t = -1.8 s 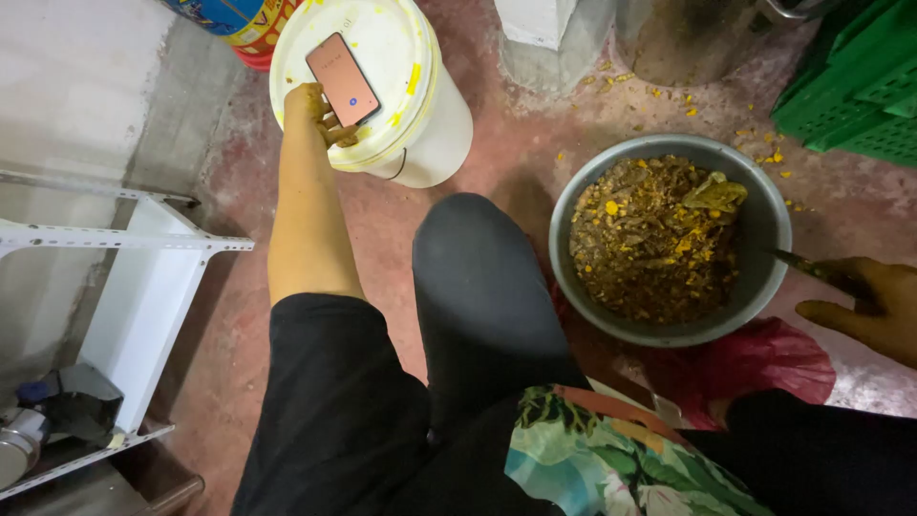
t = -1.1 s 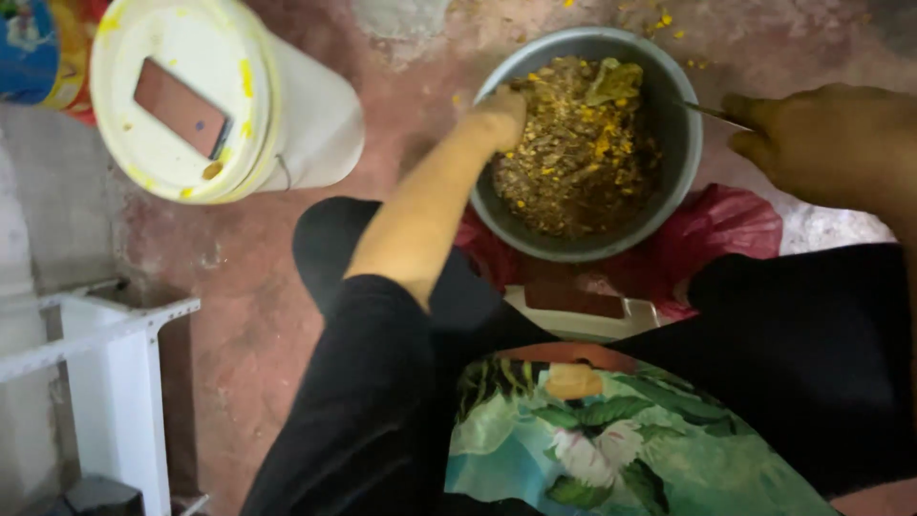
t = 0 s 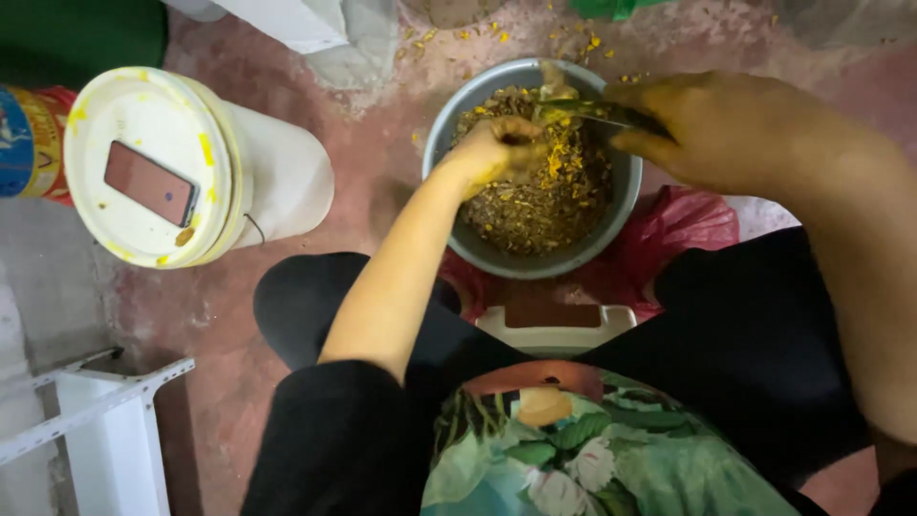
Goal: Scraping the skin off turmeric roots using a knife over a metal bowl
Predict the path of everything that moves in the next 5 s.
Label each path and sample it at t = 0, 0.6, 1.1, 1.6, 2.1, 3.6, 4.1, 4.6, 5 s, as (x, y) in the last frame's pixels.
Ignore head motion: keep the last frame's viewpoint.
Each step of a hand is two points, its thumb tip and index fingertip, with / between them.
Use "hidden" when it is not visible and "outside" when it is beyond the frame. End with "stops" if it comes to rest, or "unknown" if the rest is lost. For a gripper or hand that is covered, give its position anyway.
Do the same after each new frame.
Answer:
small kitchen knife: (605, 113) (602, 76) (509, 145) (502, 116) (520, 130) (543, 89) (544, 101) (581, 95) (632, 51)
turmeric root: (516, 139) (504, 113) (500, 105) (500, 88) (506, 97) (540, 129) (534, 124) (541, 108) (575, 115)
left hand: (546, 153)/(542, 134) (481, 128)/(483, 83) (481, 94)/(501, 64) (499, 107)/(501, 68) (490, 107)/(503, 60) (526, 134)/(544, 141) (513, 122)/(533, 133) (542, 120)/(532, 94) (506, 140)/(372, 86)
right hand: (610, 141)/(603, 95) (598, 93)/(592, 54) (530, 168)/(516, 84) (522, 144)/(507, 74) (538, 155)/(527, 66) (562, 123)/(552, 37) (561, 130)/(561, 14) (544, 137)/(546, 51) (593, 66)/(569, 89)

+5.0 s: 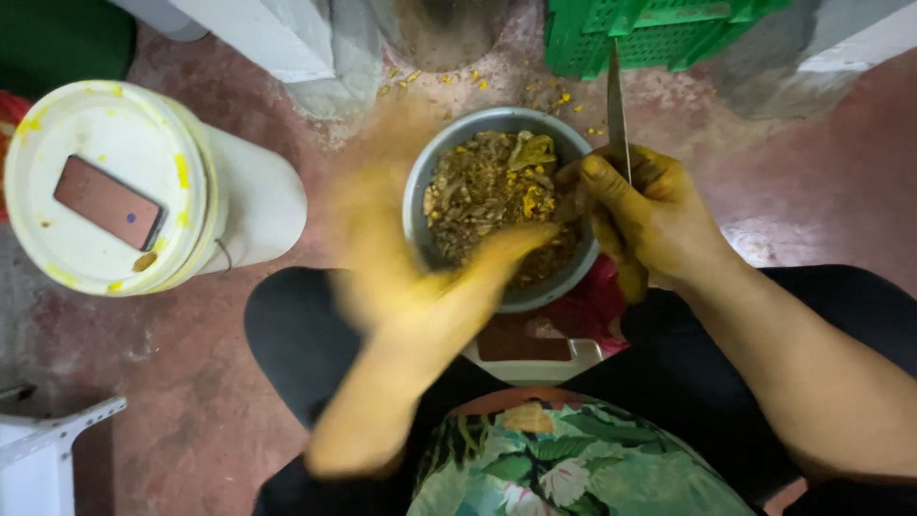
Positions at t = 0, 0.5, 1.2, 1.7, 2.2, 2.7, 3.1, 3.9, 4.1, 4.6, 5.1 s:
small kitchen knife: (619, 151) (645, 140) (642, 140) (656, 135) (615, 165) (562, 195) (547, 187) (544, 191) (549, 167) (560, 159) (561, 174)
turmeric root: (570, 198) (593, 192) (594, 193) (600, 190) (568, 176) (534, 149) (538, 150) (544, 158) (537, 180) (548, 175) (536, 177)
left hand: (520, 225)/(404, 175) (516, 234)/(404, 178) (541, 223)/(443, 169) (565, 231)/(482, 178) (575, 214)/(568, 164) (515, 183)/(525, 125) (519, 184)/(529, 129) (525, 191)/(538, 137) (529, 196)/(543, 150) (531, 194)/(543, 149) (528, 194)/(535, 163)
right hand: (588, 161)/(565, 176) (609, 150)/(584, 160) (611, 153)/(584, 161) (620, 149)/(592, 149) (561, 182)/(572, 141) (566, 223)/(584, 110) (557, 213)/(558, 121) (558, 212)/(565, 108) (563, 197)/(557, 113) (568, 187)/(548, 129) (574, 207)/(556, 136)

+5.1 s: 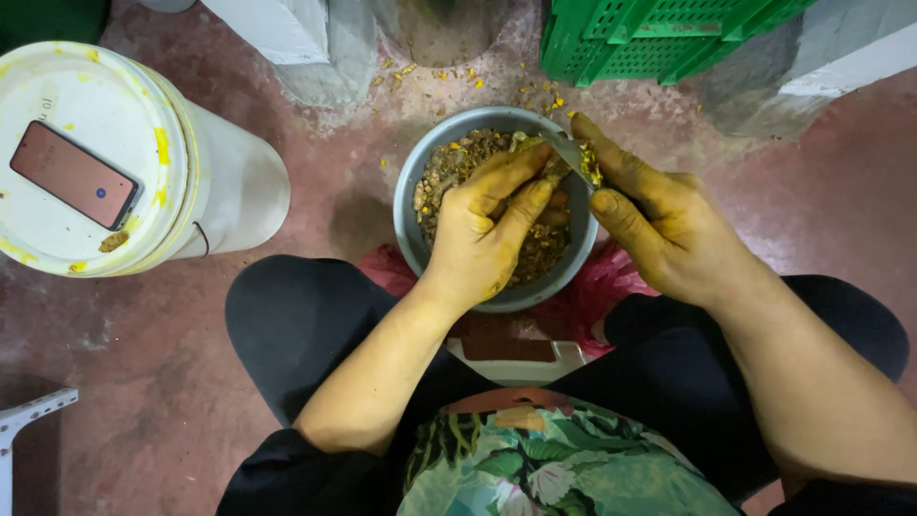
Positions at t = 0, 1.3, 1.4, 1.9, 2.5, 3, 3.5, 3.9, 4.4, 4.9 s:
small kitchen knife: (585, 168) (569, 193) (566, 193) (548, 212) (542, 218) (540, 224) (550, 215) (542, 201) (540, 215) (549, 199)
turmeric root: (559, 169) (520, 159) (520, 157) (530, 166) (527, 170) (529, 174) (531, 172) (529, 168) (535, 174) (539, 171)
left hand: (549, 186)/(558, 155) (526, 178)/(519, 137) (522, 171)/(524, 134) (518, 163)/(530, 130) (512, 160)/(528, 126) (513, 165)/(530, 131) (514, 166)/(534, 135) (521, 184)/(532, 138) (524, 172)/(536, 136) (529, 183)/(539, 139)
right hand: (597, 202)/(581, 130) (581, 222)/(552, 151) (577, 222)/(549, 154) (557, 236)/(545, 152) (552, 240)/(540, 156) (551, 248)/(542, 155) (559, 243)/(542, 160) (554, 227)/(546, 158) (552, 237)/(549, 145) (559, 228)/(547, 145)

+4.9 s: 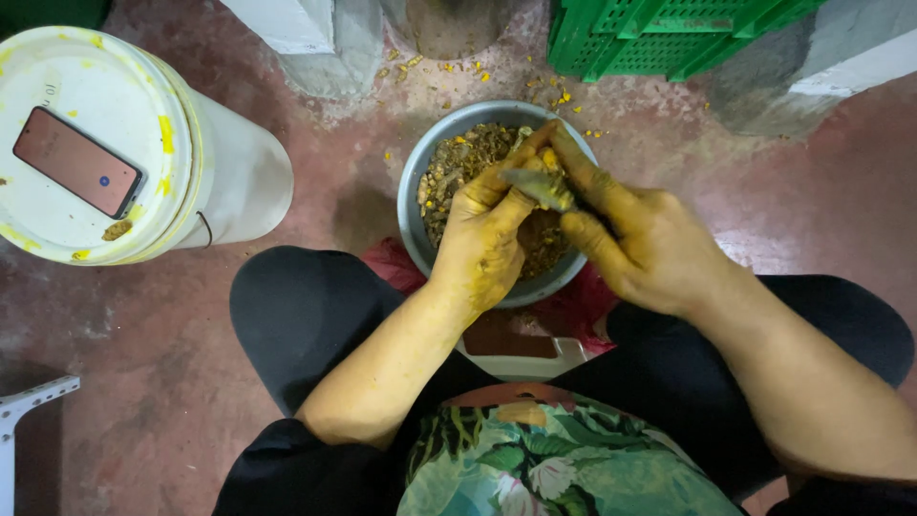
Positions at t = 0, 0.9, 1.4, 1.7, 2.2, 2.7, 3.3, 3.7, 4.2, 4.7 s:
small kitchen knife: (559, 195) (611, 162) (596, 162) (596, 157) (587, 192) (594, 172) (590, 186) (593, 181) (592, 187) (594, 172)
turmeric root: (549, 166) (543, 169) (563, 173) (568, 173) (572, 179) (571, 190) (566, 181) stops
left hand: (539, 179)/(549, 133) (542, 164)/(559, 118) (545, 174)/(570, 143) (554, 178)/(574, 156) (555, 198)/(579, 170) (557, 195)/(574, 172) (553, 195)/(573, 168) (548, 185)/(571, 164) (549, 188)/(577, 174) (547, 185)/(568, 175)
right hand: (568, 224)/(558, 140) (611, 182)/(587, 130) (555, 205)/(606, 161) (557, 210)/(602, 160) (569, 212)/(602, 192) (565, 215)/(618, 183) (561, 206)/(601, 184) (562, 219)/(587, 187) (562, 218)/(596, 180) (561, 209)/(604, 170)

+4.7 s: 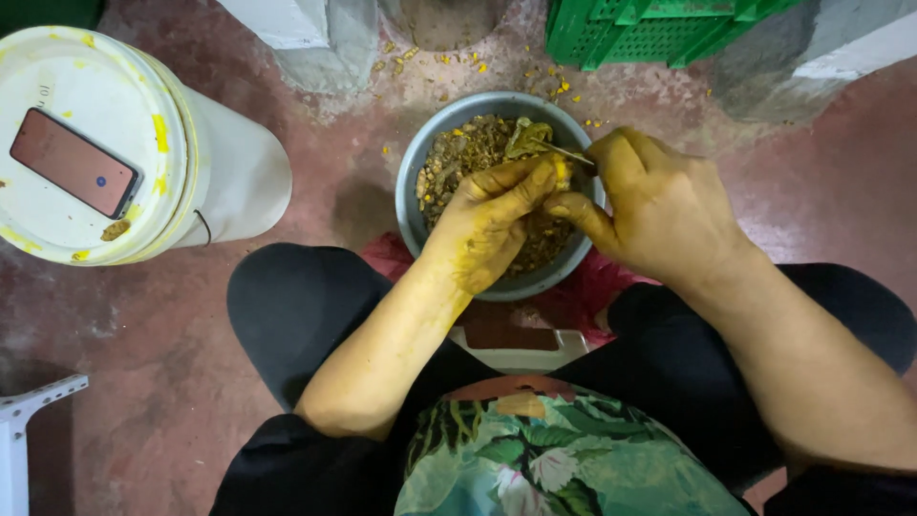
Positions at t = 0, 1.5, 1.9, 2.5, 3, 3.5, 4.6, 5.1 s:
small kitchen knife: (589, 162) (575, 171) (576, 174) (576, 176) (580, 168) (580, 169) (580, 177) (580, 169)
left hand: (540, 176)/(562, 166) (533, 162)/(546, 143) (542, 149)/(553, 141) (542, 173)/(565, 149) (541, 173)/(564, 154) (536, 166)/(560, 148) (549, 169)/(568, 146) (542, 171)/(555, 146)
right hand: (556, 201)/(599, 160) (534, 204)/(587, 165) (553, 191)/(588, 166) (543, 217)/(586, 165) (534, 219)/(590, 157) (531, 216)/(589, 161) (550, 212)/(602, 173) (539, 211)/(597, 162)

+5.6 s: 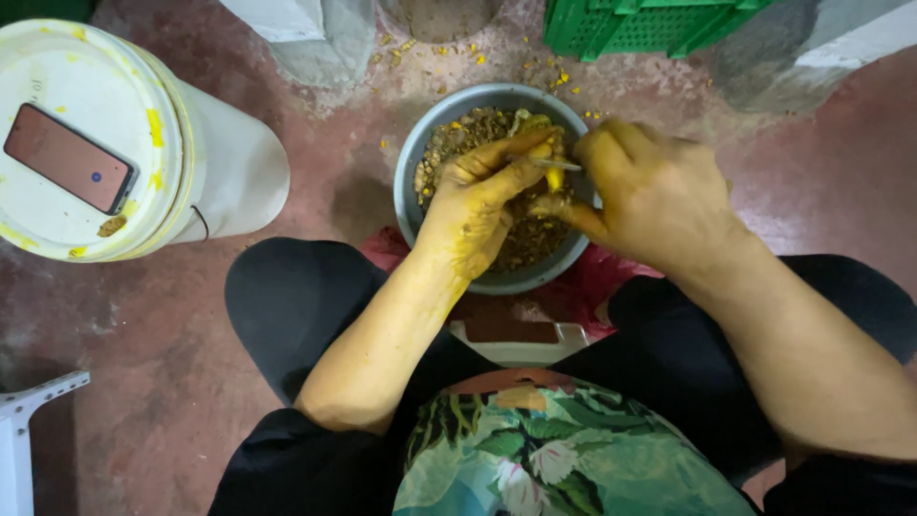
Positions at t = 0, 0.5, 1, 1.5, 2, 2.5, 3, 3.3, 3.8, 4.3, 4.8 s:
small kitchen knife: (576, 168) (571, 185) (576, 179) (569, 190) (624, 144) (617, 143) (582, 181) (579, 184) (581, 191) (577, 198) (587, 176)
turmeric root: (555, 166) (558, 153) (561, 160) (555, 157) (546, 159) (560, 146) (551, 173) (550, 176) (553, 175) (552, 177) (556, 190)
left hand: (541, 164)/(545, 132) (540, 159)/(558, 131) (540, 174)/(556, 133) (540, 160)/(552, 129) (534, 153)/(554, 126) (557, 163)/(562, 137) (541, 167)/(555, 149) (540, 171)/(554, 156) (543, 165)/(560, 151) (538, 159)/(559, 156) (543, 169)/(556, 158)
right hand: (550, 201)/(590, 152) (545, 205)/(592, 176) (547, 201)/(600, 175) (541, 205)/(585, 183) (571, 179)/(615, 142) (575, 163)/(593, 164) (555, 217)/(579, 172) (551, 216)/(581, 167) (550, 216)/(594, 187) (546, 214)/(590, 193) (547, 218)/(588, 171)

